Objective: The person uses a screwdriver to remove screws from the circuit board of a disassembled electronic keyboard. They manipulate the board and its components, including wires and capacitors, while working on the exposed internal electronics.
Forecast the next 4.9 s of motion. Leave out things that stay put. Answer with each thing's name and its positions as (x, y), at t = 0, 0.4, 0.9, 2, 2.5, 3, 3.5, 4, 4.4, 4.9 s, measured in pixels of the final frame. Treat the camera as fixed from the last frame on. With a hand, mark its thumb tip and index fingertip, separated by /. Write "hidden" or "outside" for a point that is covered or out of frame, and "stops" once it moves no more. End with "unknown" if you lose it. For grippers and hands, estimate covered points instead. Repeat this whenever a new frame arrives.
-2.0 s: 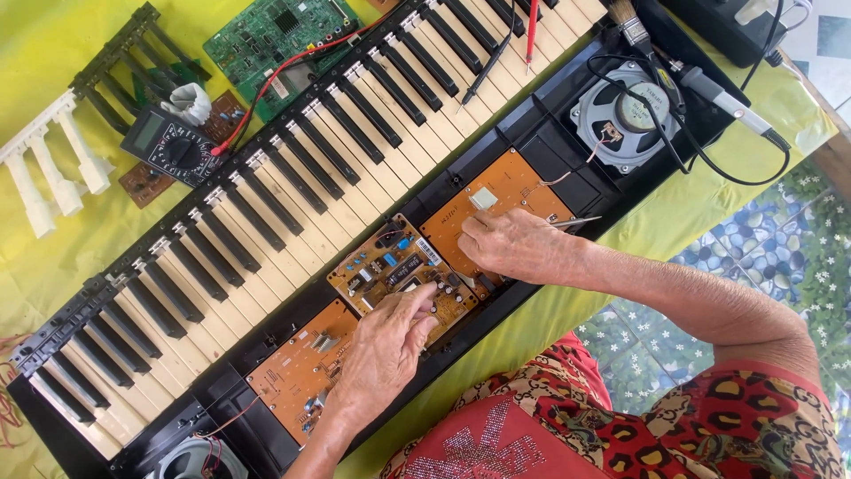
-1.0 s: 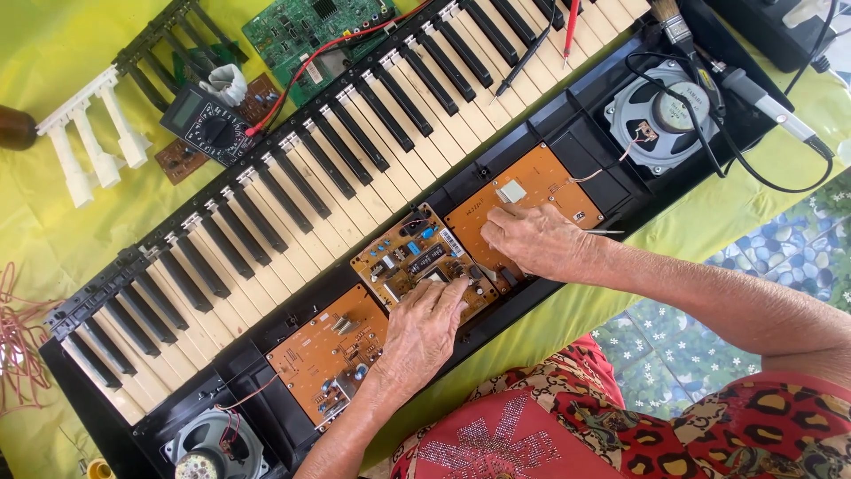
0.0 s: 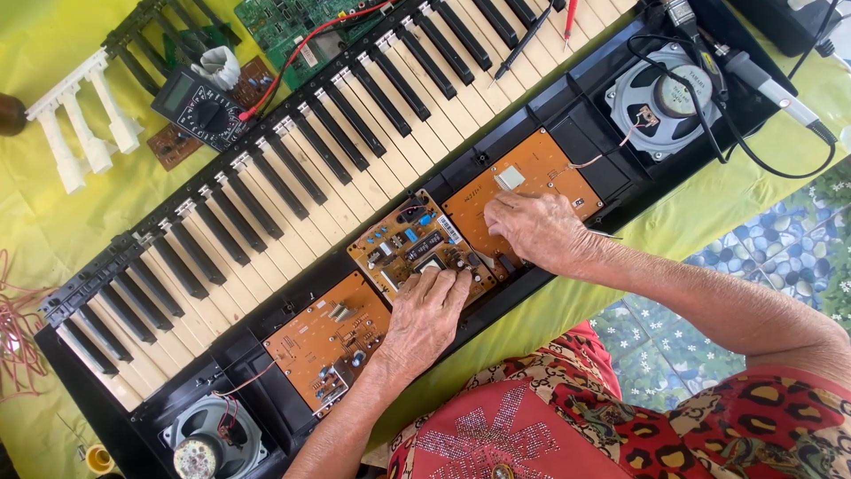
small screwdriver with clear handle and brass cap: (598, 236) (579, 229) (545, 217) (542, 237) (511, 230) (519, 232) (510, 233) (496, 243) (506, 239) (510, 238)
left hand: (456, 290)/(466, 278) (460, 291)/(466, 283) (490, 237)/(489, 233) (488, 231)/(485, 233) (487, 228)/(486, 234) (494, 230)/(488, 232) (493, 225)/(488, 227) (502, 237)/(489, 227) (504, 230)/(507, 216) (491, 224)/(496, 219)
right hand: (487, 227)/(498, 222) (542, 216)/(514, 204) (532, 217)/(529, 207) (522, 238)/(529, 222) (502, 230)/(505, 209) (505, 237)/(497, 217) (527, 241)/(505, 223) (506, 246)/(503, 232) (513, 245)/(505, 222) (515, 247)/(532, 219)

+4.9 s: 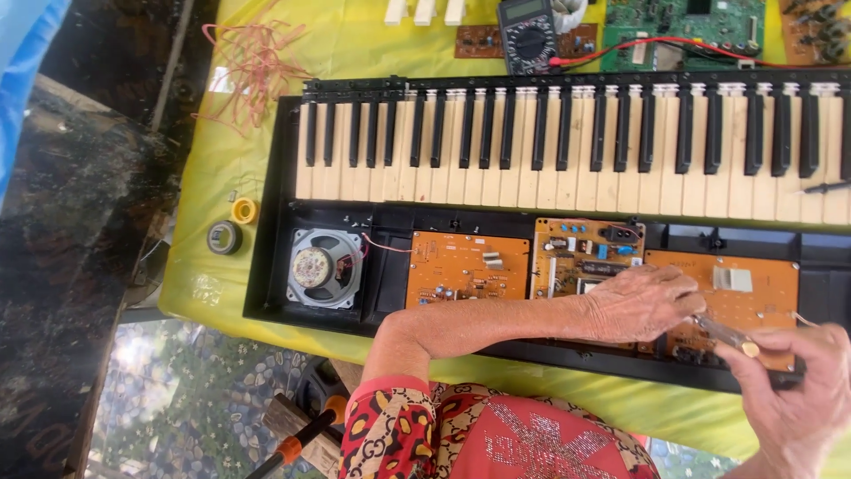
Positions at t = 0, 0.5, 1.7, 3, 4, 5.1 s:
small screwdriver with clear handle and brass cap: (723, 334) (736, 332) (712, 303) (559, 254) hidden hidden
left hand: (680, 306)/(693, 306) (670, 304)/(692, 308) (455, 238)/(476, 238) (458, 247)/(480, 234) (686, 294)/(704, 281) (661, 296)/(672, 300)
right hand: (719, 344)/(769, 337) (715, 345)/(755, 310) (709, 310)/(723, 299) (569, 267)/(562, 255) (846, 345)/(834, 334) (701, 285)/(694, 292)

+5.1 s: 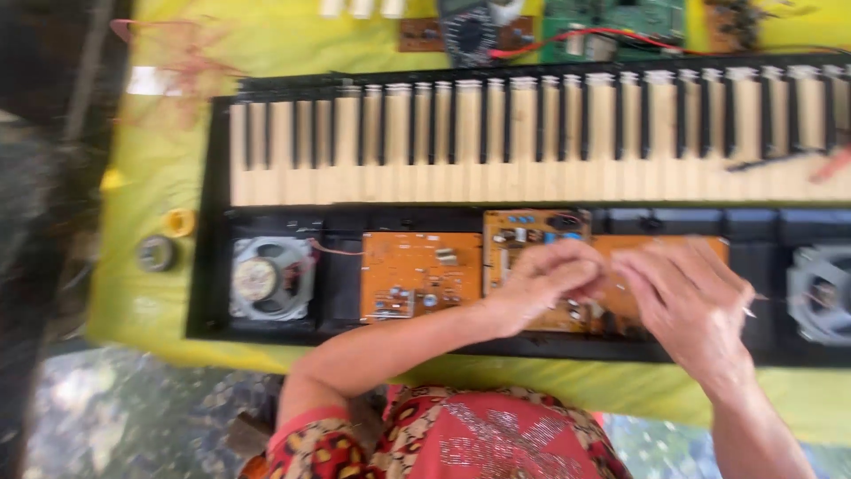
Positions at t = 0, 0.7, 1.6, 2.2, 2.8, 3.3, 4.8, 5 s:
small screwdriver with clear handle and brass cap: hidden (712, 269) (706, 280) (694, 270) hidden hidden hidden hidden
left hand: (593, 269)/(604, 271) (550, 249)/(561, 250) (514, 230)/(533, 221) (519, 228)/(529, 219) (521, 226)/(528, 217) (511, 222)/(521, 216) stops
right hand: (625, 255)/(619, 262) (609, 231)/(614, 242) (600, 232)/(608, 241) (613, 225)/(618, 257) (603, 247)/(603, 233) (602, 240)/(618, 238) (600, 235)/(617, 240) (603, 241)/(606, 232)

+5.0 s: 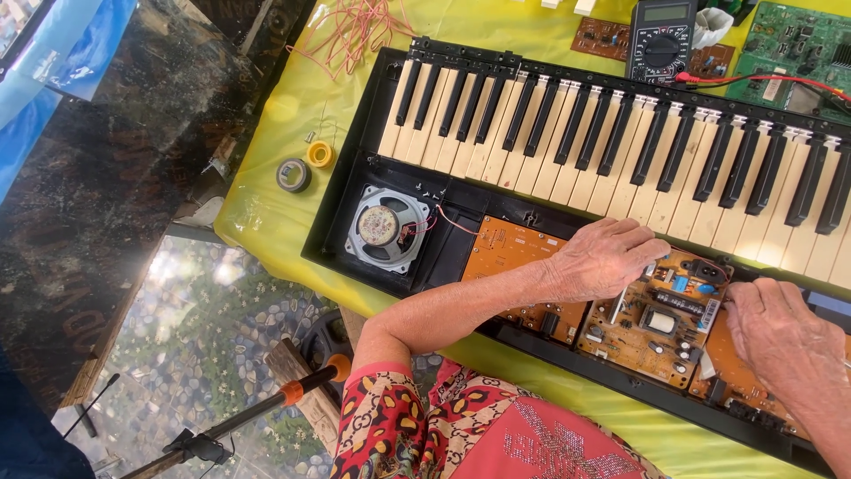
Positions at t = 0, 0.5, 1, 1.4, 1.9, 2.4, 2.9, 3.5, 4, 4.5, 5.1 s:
right hand: (736, 303)/(743, 294) (730, 293)/(751, 300) (732, 300)/(747, 302) (743, 288)/(750, 314) (767, 297)/(754, 321) (768, 293)/(754, 316) (752, 291)/(757, 317) (738, 301)/(751, 312) (737, 294)/(755, 313) (745, 293)/(756, 311) (748, 295)/(754, 309)

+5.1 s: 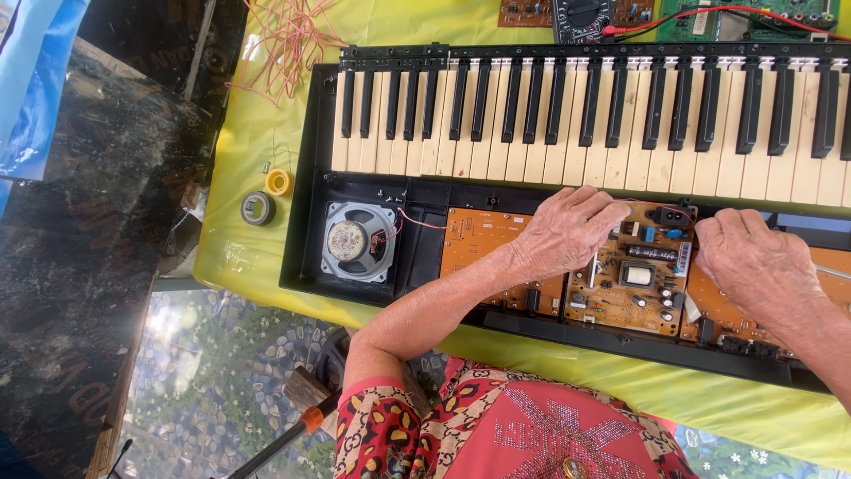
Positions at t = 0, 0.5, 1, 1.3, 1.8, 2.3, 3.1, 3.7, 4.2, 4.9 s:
small screwdriver with clear handle and brass cap: (830, 271) (827, 280) (836, 288) (850, 285) (801, 241) (810, 246) (790, 253) (748, 242) (760, 235) (781, 223)
left hand: (605, 214)/(621, 210) (603, 212)/(618, 214) (608, 217)/(623, 215) (613, 215)/(626, 216) (638, 229)/(644, 221) (709, 273)/(722, 240) (699, 277)/(704, 235) (718, 248)/(696, 237) (707, 224)/(702, 229) (769, 240)/(737, 235)
right hand: (715, 231)/(723, 244) (706, 233)/(720, 241) (711, 232)/(721, 242) (718, 229)/(728, 244) (805, 233)/(795, 229) (794, 255)/(802, 232) (773, 252)/(794, 240) (746, 235)/(773, 230) (727, 216)/(746, 201) (769, 227)/(784, 214)

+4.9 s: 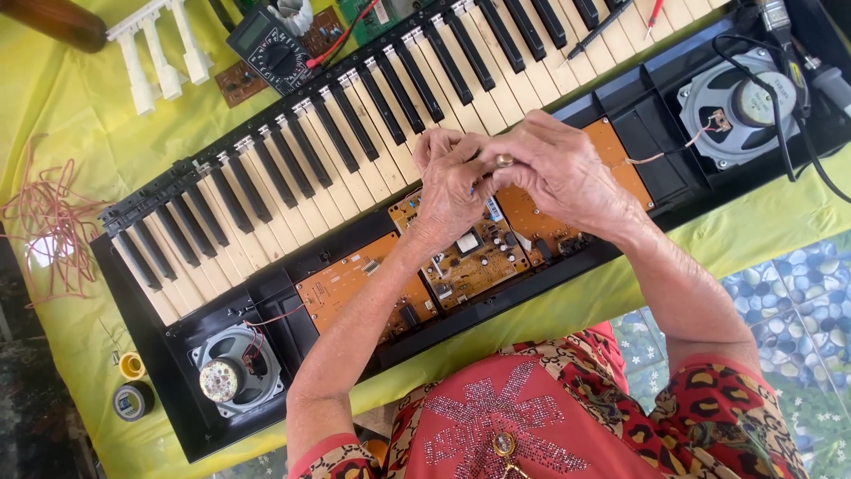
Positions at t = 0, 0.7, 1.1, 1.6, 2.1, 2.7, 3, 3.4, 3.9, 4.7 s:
small screwdriver with clear handle and brass cap: (497, 161) (505, 162) (509, 152) (500, 153) (508, 193) (513, 190) (419, 235) (295, 281) (292, 278) (291, 312)
left hand: (514, 168)/(498, 175) (511, 165)/(500, 158) (510, 171)/(497, 162) (492, 187)/(478, 166) (305, 300)/(301, 289) (332, 334)/(319, 325) (341, 331)/(311, 311) (343, 328)/(317, 309) (344, 329)/(317, 310) (281, 320)/(272, 289)
right hand: (493, 168)/(493, 153) (494, 177)/(491, 154) (496, 152)/(505, 141) (500, 137)/(495, 140) (513, 205)/(510, 177) (518, 198)/(519, 180) (425, 249)/(412, 224) (310, 279)/(287, 279) (309, 279)/(285, 275) (315, 324)/(290, 316)

